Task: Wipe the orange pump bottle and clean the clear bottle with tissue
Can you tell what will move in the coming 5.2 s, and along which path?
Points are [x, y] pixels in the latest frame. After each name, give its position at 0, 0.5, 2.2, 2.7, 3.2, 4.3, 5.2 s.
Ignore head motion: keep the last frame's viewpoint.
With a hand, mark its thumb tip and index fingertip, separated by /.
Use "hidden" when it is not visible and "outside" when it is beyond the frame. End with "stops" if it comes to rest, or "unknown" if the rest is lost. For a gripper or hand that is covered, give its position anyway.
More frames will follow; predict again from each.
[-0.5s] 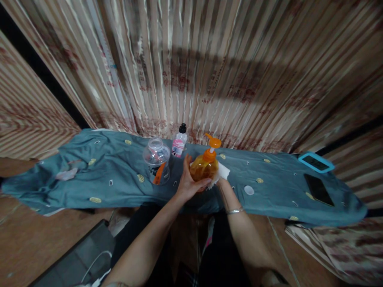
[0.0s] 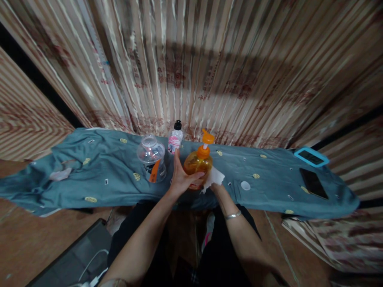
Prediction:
orange pump bottle: [199, 163] [196, 165] [190, 159] [188, 156] [188, 154] [189, 156] [213, 149]
white tissue: hidden [215, 185] [199, 183] [204, 189] [207, 186] [214, 180] [214, 180]
left hand: [203, 174]/[177, 149] [193, 169]/[176, 154] [199, 171]/[185, 155] [197, 164]/[184, 153] [196, 164]/[183, 153] [196, 167]/[183, 153] [209, 168]/[191, 143]

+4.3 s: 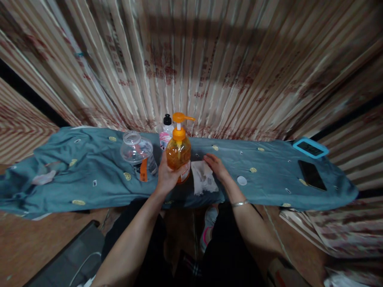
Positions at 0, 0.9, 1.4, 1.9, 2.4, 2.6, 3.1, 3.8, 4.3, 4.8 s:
orange pump bottle: [178, 154] [206, 144] [239, 142] stops
left hand: [188, 164]/[174, 150] [201, 165]/[182, 140] [187, 177]/[190, 167] [189, 183]/[195, 176] [196, 183]/[198, 179] [196, 180]/[200, 179] [197, 180]/[200, 173] [193, 178]/[199, 178] [193, 175]/[198, 175] [191, 170]/[193, 171]
right hand: [205, 154]/[203, 155] [193, 161]/[206, 147] [228, 150]/[239, 146] [228, 153]/[241, 147] [229, 164]/[233, 164] [207, 178]/[210, 171] [203, 172]/[204, 173] [205, 169]/[205, 170] [203, 182]/[205, 176] [214, 176]/[217, 177]

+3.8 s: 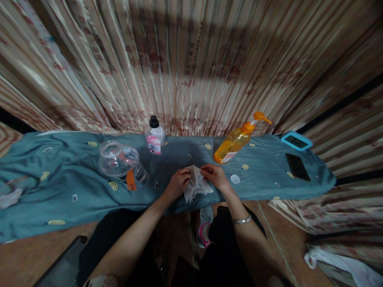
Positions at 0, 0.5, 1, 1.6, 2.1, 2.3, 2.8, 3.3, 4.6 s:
white tissue: [197, 183] [193, 183] [198, 182] [192, 184] [189, 184] [187, 183] [194, 186] stops
small bottle with pink label: [155, 140] [155, 140] [155, 140] [155, 140] [155, 140] [155, 140] [155, 140] [164, 140] [190, 163]
black bottle cap: [154, 122] [154, 122] [154, 122] [154, 122] [154, 122] [154, 122] [154, 122] [171, 124] [197, 151]
left hand: [187, 180]/[193, 179] [187, 177]/[191, 178] [184, 173]/[186, 174] [182, 182]/[183, 168] [182, 180]/[179, 163] [179, 181]/[174, 163] [180, 170]/[161, 151] [178, 165]/[154, 146] [197, 176]/[183, 153]
right hand: [198, 170]/[198, 171] [196, 184]/[198, 178] [207, 176]/[211, 178] [196, 175]/[198, 173] [188, 173]/[187, 168] [185, 172]/[185, 165] [156, 134]/[164, 120] [161, 128]/[168, 128] [191, 155]/[195, 150]

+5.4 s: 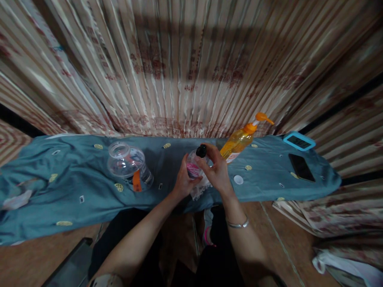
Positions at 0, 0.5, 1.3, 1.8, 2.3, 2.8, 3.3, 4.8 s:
black bottle cap: [201, 151] [200, 150] [202, 150] [202, 150] [202, 151] [203, 150] [203, 151] [223, 171]
right hand: [196, 157]/[201, 147] [194, 156]/[201, 147] [196, 156]/[200, 148] [195, 156]/[202, 148] [194, 155]/[202, 149] [199, 156]/[201, 147] [197, 156]/[203, 148] [220, 173]/[222, 169]

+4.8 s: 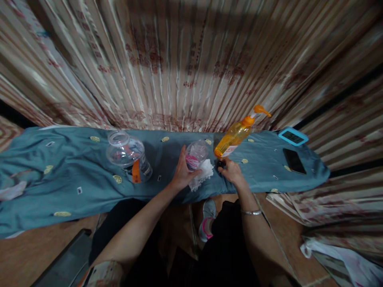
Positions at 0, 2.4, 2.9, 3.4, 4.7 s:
large clear bottle with orange strap: [127, 156] [199, 180] [218, 205] [211, 202] [236, 171]
right hand: [217, 166]/[219, 162] [167, 208]/[173, 189] [205, 218]/[214, 206] [219, 220]/[210, 204] [255, 191]/[240, 183]

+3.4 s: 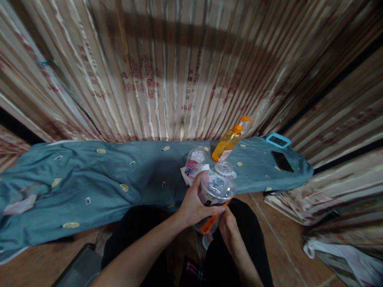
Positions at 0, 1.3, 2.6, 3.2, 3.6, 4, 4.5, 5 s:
large clear bottle with orange strap: [214, 195] [233, 170] [233, 181] [234, 182] [235, 182] [235, 183] [241, 186] [245, 189]
left hand: [225, 209]/[210, 173] [197, 169]/[193, 152] [200, 170]/[194, 159] stops
right hand: [223, 214]/[213, 202] [250, 186]/[237, 182] [248, 194]/[242, 188] [249, 196]/[244, 187] [250, 195]/[244, 189] [251, 197]/[246, 191] [252, 208]/[253, 194] [256, 216]/[258, 199]

